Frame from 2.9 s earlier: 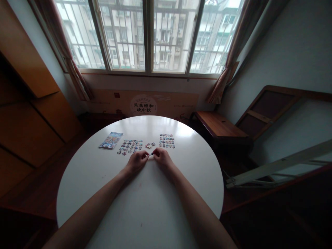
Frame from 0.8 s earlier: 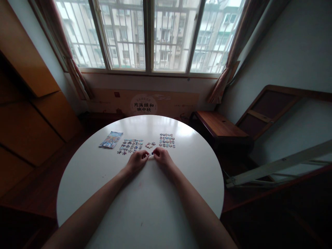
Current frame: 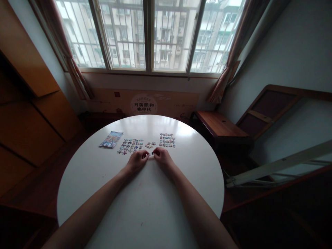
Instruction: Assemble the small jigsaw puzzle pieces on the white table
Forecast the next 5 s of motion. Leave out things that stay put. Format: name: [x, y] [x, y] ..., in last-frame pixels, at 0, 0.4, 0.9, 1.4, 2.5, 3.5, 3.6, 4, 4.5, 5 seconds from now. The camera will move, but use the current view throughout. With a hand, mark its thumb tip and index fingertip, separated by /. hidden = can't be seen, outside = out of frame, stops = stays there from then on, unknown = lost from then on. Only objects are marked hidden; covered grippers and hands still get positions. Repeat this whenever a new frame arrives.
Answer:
left hand: [149, 156]/[149, 157] [149, 156]/[150, 156] [149, 156]/[149, 157] [149, 156]/[149, 157] [149, 156]/[149, 157] [149, 156]/[149, 157] [149, 156]/[149, 157] [150, 156]/[150, 156] [150, 155]/[152, 150] [150, 155]/[151, 152]

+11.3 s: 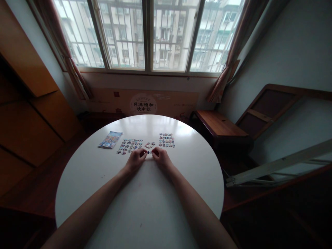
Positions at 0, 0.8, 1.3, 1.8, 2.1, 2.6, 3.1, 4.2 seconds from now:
small dark jigsaw piece: [148, 152] [148, 152] [148, 153] [148, 152] [147, 153] [139, 150] [139, 151] hidden
small multicolored jigsaw piece: hidden hidden hidden hidden hidden hidden [130, 154] [147, 157]
left hand: [147, 154]/[148, 154] [147, 154]/[148, 154] [148, 154]/[148, 155] [147, 154]/[148, 153] [147, 156]/[149, 152] [139, 152]/[141, 151] [130, 156]/[132, 155] [146, 157]/[146, 157]

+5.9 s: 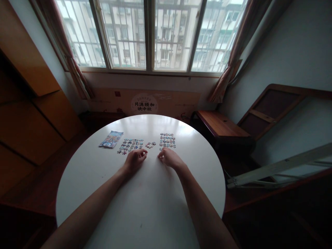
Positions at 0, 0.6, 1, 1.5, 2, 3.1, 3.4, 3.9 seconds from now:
left hand: [146, 154]/[147, 154] [147, 154]/[148, 155] [147, 155]/[148, 155] [147, 155]/[148, 155] [147, 155]/[148, 155] [143, 149]/[143, 148] stops

